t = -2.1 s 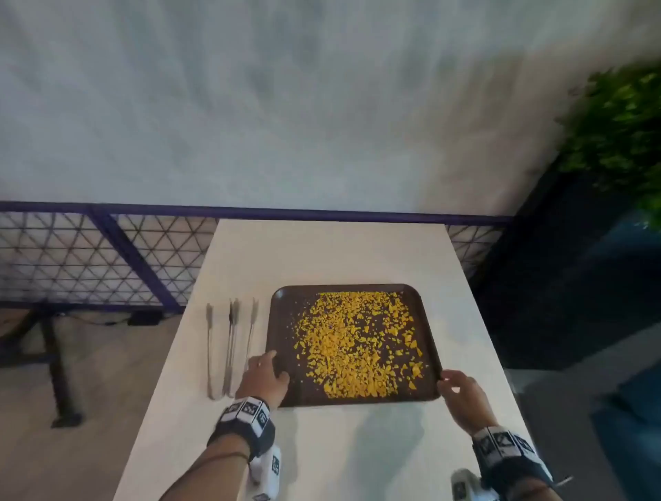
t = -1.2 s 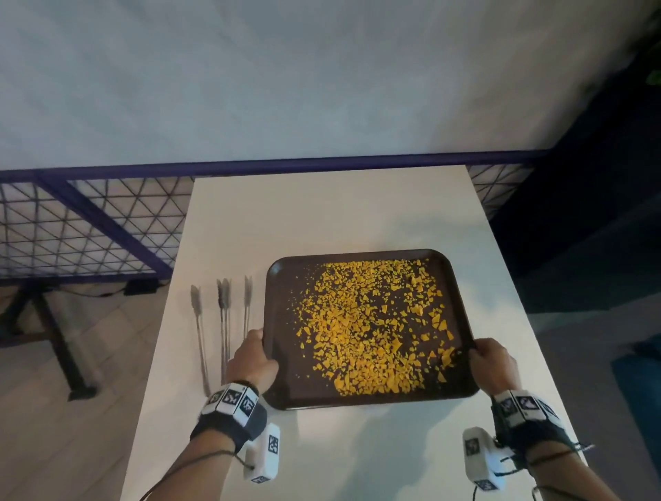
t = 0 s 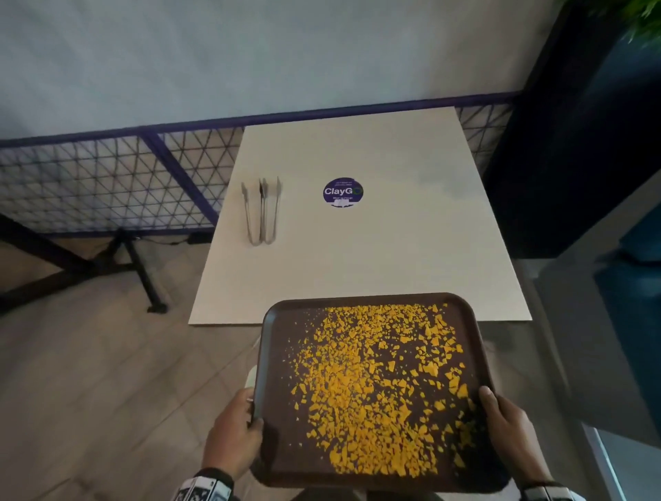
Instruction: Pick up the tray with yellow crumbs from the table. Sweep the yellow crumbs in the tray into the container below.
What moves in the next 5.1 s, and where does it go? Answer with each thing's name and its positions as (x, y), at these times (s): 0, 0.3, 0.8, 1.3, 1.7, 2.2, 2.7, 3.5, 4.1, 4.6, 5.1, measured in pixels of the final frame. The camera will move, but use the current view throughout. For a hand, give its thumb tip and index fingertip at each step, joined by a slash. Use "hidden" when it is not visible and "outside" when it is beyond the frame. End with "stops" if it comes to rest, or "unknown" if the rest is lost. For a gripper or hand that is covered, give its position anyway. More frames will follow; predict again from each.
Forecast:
brown plastic tray: (375, 390) (350, 427) (335, 449) (332, 426) (330, 408) (329, 444) (337, 449) (344, 382) stops
yellow crumbs: (374, 387) (349, 425) (335, 448) (332, 425) (329, 408) (330, 445) (337, 449) (339, 378) (348, 387) (343, 383) (345, 390)
left hand: (261, 424)/(266, 399) (239, 459)/(244, 432) (233, 474)/(233, 455) (249, 440)/(248, 431) (256, 418)/(254, 412) (250, 447)/(248, 441) (259, 459)/(255, 444) (393, 372)/(392, 348) (347, 362)/(338, 341) (373, 373)/(369, 351) (370, 361)/(366, 339)
right hand: (480, 387)/(472, 406) (461, 430)/(453, 448) (441, 456)/(439, 475) (418, 433)/(418, 447) (401, 413)/(399, 423) (409, 444)/(403, 457) (412, 448)/(407, 457) (399, 384)/(394, 391) stops

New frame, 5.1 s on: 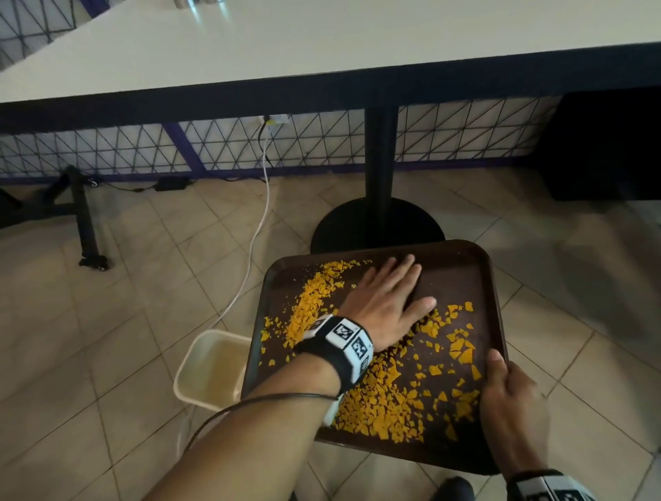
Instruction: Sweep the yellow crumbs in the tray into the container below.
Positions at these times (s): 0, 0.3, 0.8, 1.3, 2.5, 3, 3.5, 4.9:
brown plastic tray: (375, 351) (381, 350) (386, 344) (375, 344) (364, 338) (356, 342) (355, 341) (365, 338)
yellow crumbs: (370, 362) (373, 364) (373, 358) (362, 360) (347, 357) (347, 364) (327, 350) (343, 365)
left hand: (429, 299)/(414, 264) (360, 299)/(344, 269) (336, 291)/(322, 267) (304, 299)/(288, 279) (280, 290)/(275, 292) (345, 303)/(332, 272) (409, 315)/(400, 279) (349, 350)/(339, 313)
right hand: (495, 350)/(480, 374) (498, 352)/(482, 375) (501, 349)/(486, 372) (483, 347)/(470, 370) (465, 341)/(455, 364) (459, 342)/(448, 363) (457, 341)/(446, 361) (467, 337)/(452, 361)

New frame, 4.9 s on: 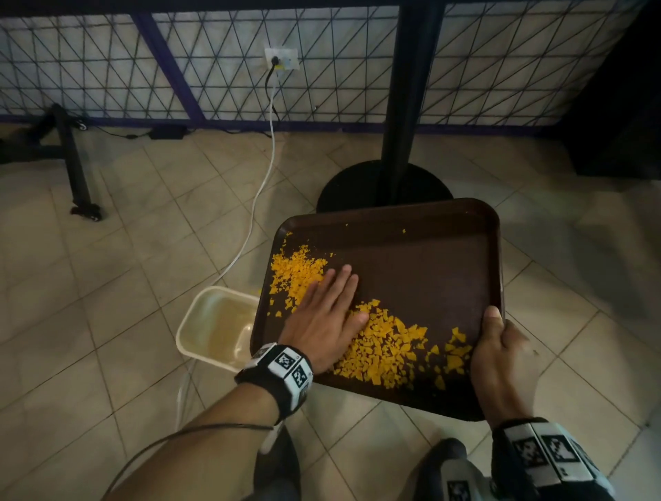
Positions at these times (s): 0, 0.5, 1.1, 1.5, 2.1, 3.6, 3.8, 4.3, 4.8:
brown plastic tray: (382, 303) (380, 302) (387, 299) (390, 298) (392, 294) (378, 294) (382, 292) (377, 288) (371, 288)
yellow crumbs: (357, 329) (329, 313) (323, 299) (325, 307) (322, 299) (303, 291) (318, 320) (310, 311) (306, 313)
left hand: (365, 314)/(354, 276) (400, 351)/(395, 307) (397, 384)/(397, 330) (431, 429)/(439, 373) (415, 432)/(429, 379) (389, 254)/(372, 218) (334, 257)/(316, 233) (293, 264)/(279, 242) (293, 264)/(282, 241)
right hand: (496, 307)/(474, 331) (501, 307)/(474, 331) (507, 307)/(479, 328) (507, 306)/(480, 326) (510, 306)/(483, 325) (497, 302)/(473, 323) (499, 302)/(473, 322) (487, 299)/(462, 323) (479, 301)/(458, 326)

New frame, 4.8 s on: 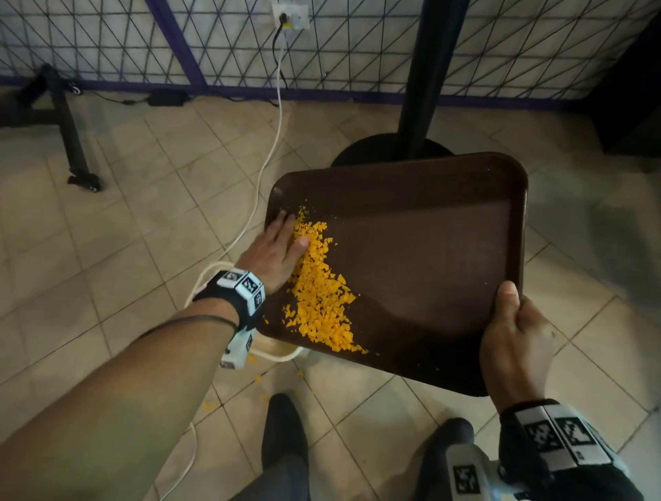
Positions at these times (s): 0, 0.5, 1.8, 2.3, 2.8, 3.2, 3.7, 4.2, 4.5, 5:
brown plastic tray: (393, 267) (384, 268) (375, 274) stops
yellow crumbs: (319, 291) (311, 296) (299, 308) (301, 307) (301, 309) (300, 314) (307, 321) (310, 323) stops
left hand: (307, 239)/(294, 215) (304, 217)/(296, 189) (276, 252)/(272, 223) (271, 264)/(266, 239) (266, 292)/(268, 268) (273, 264)/(273, 236) (321, 224)/(310, 198) (330, 236)/(314, 205) (313, 308)/(300, 270) (320, 281)/(308, 245)
right hand: (515, 283)/(487, 309) (496, 286)/(474, 312) (477, 288)/(458, 311) (480, 290)/(461, 313) (478, 290)/(458, 309) (479, 289)/(460, 314) (477, 289)/(459, 313) (480, 290)/(461, 316) (481, 290)/(461, 314) (480, 290)/(461, 310)

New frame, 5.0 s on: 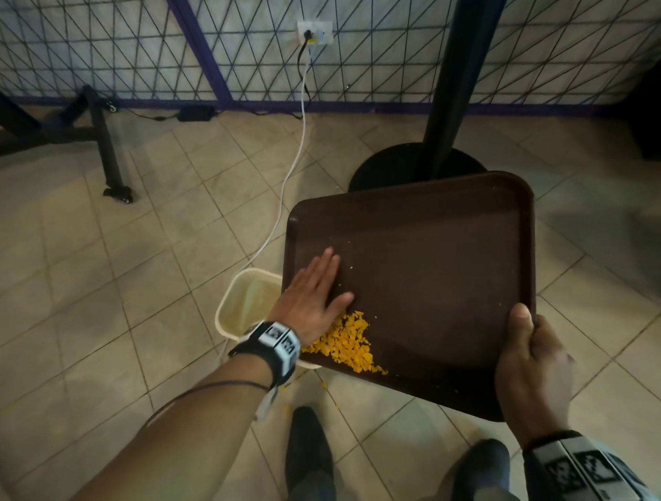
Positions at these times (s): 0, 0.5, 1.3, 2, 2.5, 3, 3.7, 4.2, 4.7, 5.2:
yellow crumbs: (341, 338) (325, 331) (336, 337) (302, 322) (329, 338) (330, 334) (327, 335) (303, 332) (315, 326) (303, 335)
left hand: (349, 293)/(336, 256) (380, 298)/(366, 255) (327, 288)/(307, 260) (393, 329)/(381, 280) (311, 282)/(301, 257) (299, 314)/(295, 284) (302, 288)/(296, 254) (374, 352)/(378, 308) (326, 386)/(339, 349) (298, 346)/(303, 317)

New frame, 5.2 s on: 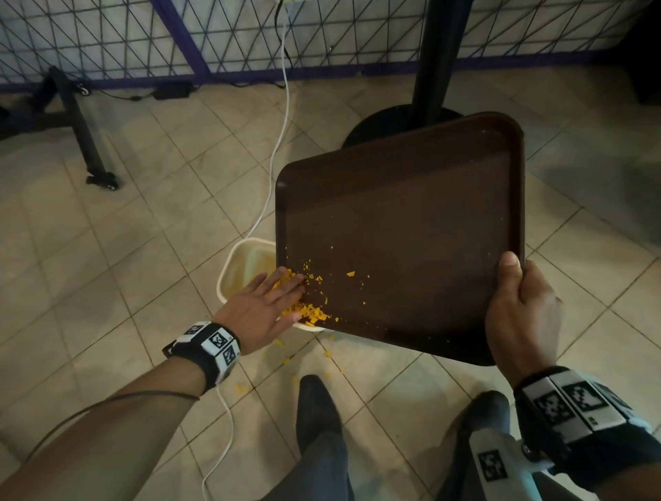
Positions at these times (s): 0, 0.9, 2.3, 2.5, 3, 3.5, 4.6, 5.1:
brown plastic tray: (400, 239) (397, 236) (400, 233) (399, 233) (402, 221) (400, 220) (409, 221) (412, 220)
yellow crumbs: (303, 304) (288, 284) (287, 269) (284, 275) (296, 295) (301, 296) (313, 304) (299, 299)
left hand: (298, 315)/(301, 287) (346, 310)/(345, 273) (333, 291)/(316, 257) (357, 257)/(339, 222) (306, 235)/(293, 210) (302, 259)/(296, 238) (322, 305)/(309, 283) (313, 307)/(300, 285)
right hand: (514, 252)/(494, 277) (510, 249)/(488, 272) (510, 250)/(486, 271) (509, 248)/(486, 269) (512, 242)/(489, 262) (511, 243)/(490, 267) (524, 241)/(499, 266) (528, 240)/(502, 264)

